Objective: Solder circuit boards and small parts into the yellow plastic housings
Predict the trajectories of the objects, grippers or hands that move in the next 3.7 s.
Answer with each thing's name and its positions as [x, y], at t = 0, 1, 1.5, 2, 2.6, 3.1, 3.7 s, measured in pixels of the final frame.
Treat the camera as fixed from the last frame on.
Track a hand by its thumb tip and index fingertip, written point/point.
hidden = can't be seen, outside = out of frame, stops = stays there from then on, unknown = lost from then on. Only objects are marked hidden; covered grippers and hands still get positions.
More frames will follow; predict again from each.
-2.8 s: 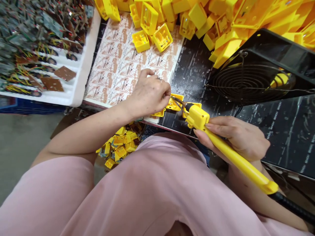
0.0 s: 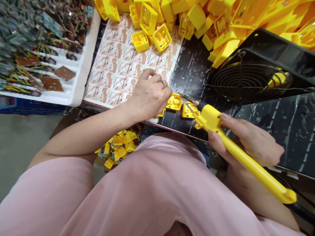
yellow soldering gun: [234, 146] [234, 145] [251, 145] [209, 114] [208, 109] [207, 108] [181, 109]
yellow plastic housing: [190, 111] [190, 111] [190, 111] [189, 111] [192, 111] [190, 111] [165, 112]
yellow plastic housing: [140, 41] [140, 41] [140, 41] [140, 41] [157, 49] stops
yellow plastic housing: [161, 37] [161, 37] [161, 37] [161, 37] [162, 64] [181, 90] [181, 90]
yellow plastic housing: [148, 18] [148, 18] [148, 18] [148, 18] [156, 88] [161, 100] hidden
left hand: [167, 92]/[164, 98] [167, 93]/[164, 98] [169, 108]/[172, 84] [120, 100]/[124, 97] [160, 92]/[167, 86] [161, 106]/[168, 88] [145, 100]/[155, 89]
right hand: [207, 128]/[214, 116] [205, 128]/[214, 113] [210, 133]/[250, 115] [187, 123]/[190, 111] [188, 117]/[193, 105] [188, 118]/[191, 105] [168, 122]/[167, 108]

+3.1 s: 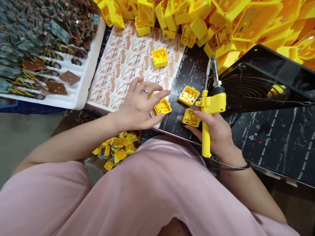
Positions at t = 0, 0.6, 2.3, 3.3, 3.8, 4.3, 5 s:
yellow soldering gun: [208, 115] [182, 115] hidden [190, 121] [190, 120] [199, 115] [162, 107]
yellow plastic housing: [191, 118] [167, 118] hidden [176, 124] [176, 123] [183, 123] [183, 126]
yellow plastic housing: [162, 106] hidden [173, 116] stops
yellow plastic housing: [152, 98] [150, 97] [160, 114] stops
small wired circuit board: [56, 88] [56, 88] [56, 88] [45, 82] outside [149, 85] [143, 76]
small wired circuit board: hidden hidden [43, 88] hidden hidden [141, 71] [137, 88]
small wired circuit board: hidden hidden hidden hidden hidden [32, 62] [115, 36]
left hand: [163, 112]/[170, 94] [147, 105]/[157, 94] [54, 63]/[52, 56] [56, 74]/[50, 68] [6, 56]/outside [141, 77]/[148, 63] [106, 28]/[107, 23]
right hand: [188, 124]/[192, 112] [169, 127]/[169, 114] unknown

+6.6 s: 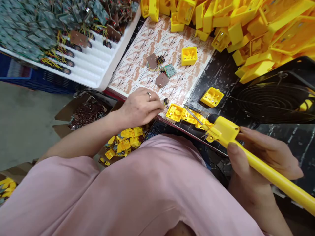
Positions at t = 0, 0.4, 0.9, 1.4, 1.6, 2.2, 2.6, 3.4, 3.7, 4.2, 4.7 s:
yellow soldering gun: [249, 157] [237, 165] [229, 165] [234, 171] [237, 175] [230, 174] [244, 166] [239, 161] [244, 163] [239, 174] [244, 173]
left hand: [161, 106]/[162, 109] [165, 110]/[163, 112] [164, 112]/[163, 112] [165, 112]/[163, 112] [165, 112]/[163, 113] [165, 113]/[163, 112] [165, 113]/[162, 112] [166, 111]/[165, 111] [164, 111]/[163, 114] [165, 112]/[165, 114] [167, 111]/[165, 113]
right hand: [218, 142]/[248, 129] [210, 147]/[218, 135] [202, 148]/[207, 150] unknown

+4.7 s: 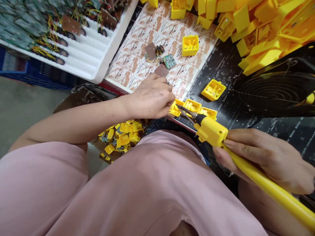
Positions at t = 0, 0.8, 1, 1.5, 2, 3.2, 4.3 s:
yellow soldering gun: [244, 165] [241, 157] [244, 156] [251, 158] [240, 154] [243, 139] [212, 99]
yellow plastic housing: [208, 115] [208, 115] [208, 115] [208, 115] [208, 115] [208, 115] [201, 109]
yellow plastic housing: [192, 108] [192, 108] [192, 108] [192, 108] [192, 108] [192, 108] [191, 101]
small wired circuit board: [161, 71] [161, 71] [161, 71] [161, 71] [161, 71] [161, 71] [161, 22]
left hand: [166, 104]/[163, 106] [162, 108]/[167, 99] [161, 106]/[160, 105] [167, 99]/[166, 103] [167, 100]/[166, 104] [164, 90]/[163, 92] [173, 28]/[170, 31]
right hand: [214, 146]/[214, 147] [212, 137]/[220, 125] [213, 134]/[234, 117] [219, 136]/[238, 122] [210, 138]/[224, 124] [216, 132]/[220, 115] [190, 108]/[196, 93]

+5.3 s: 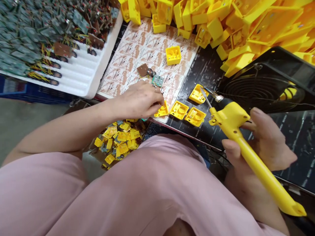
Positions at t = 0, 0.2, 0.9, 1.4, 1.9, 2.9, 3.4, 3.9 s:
yellow soldering gun: [244, 137] [261, 150] [237, 159] [230, 156] [247, 155] [236, 166] [236, 169] [248, 145]
left hand: [158, 105]/[158, 107] [157, 103]/[153, 108] [172, 101]/[171, 104] [173, 102]/[171, 106] [171, 106]/[170, 102] [172, 108]/[168, 111] [171, 107]/[168, 111] [172, 110]/[171, 110]

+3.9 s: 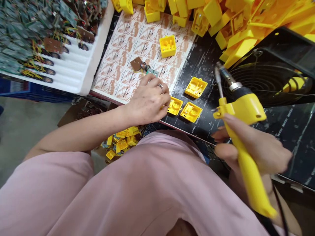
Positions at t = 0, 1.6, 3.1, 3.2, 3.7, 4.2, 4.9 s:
yellow soldering gun: [242, 141] hidden [233, 145] [234, 146] [240, 138] [242, 139] [215, 137]
small wired circuit board: [136, 64] hidden hidden hidden [145, 68] hidden hidden
left hand: [167, 105]/[166, 105] [162, 92]/[161, 96] [164, 92]/[163, 95] [164, 92]/[162, 95] [145, 67]/[146, 74] [164, 85]/[165, 87] [167, 85]/[166, 90]

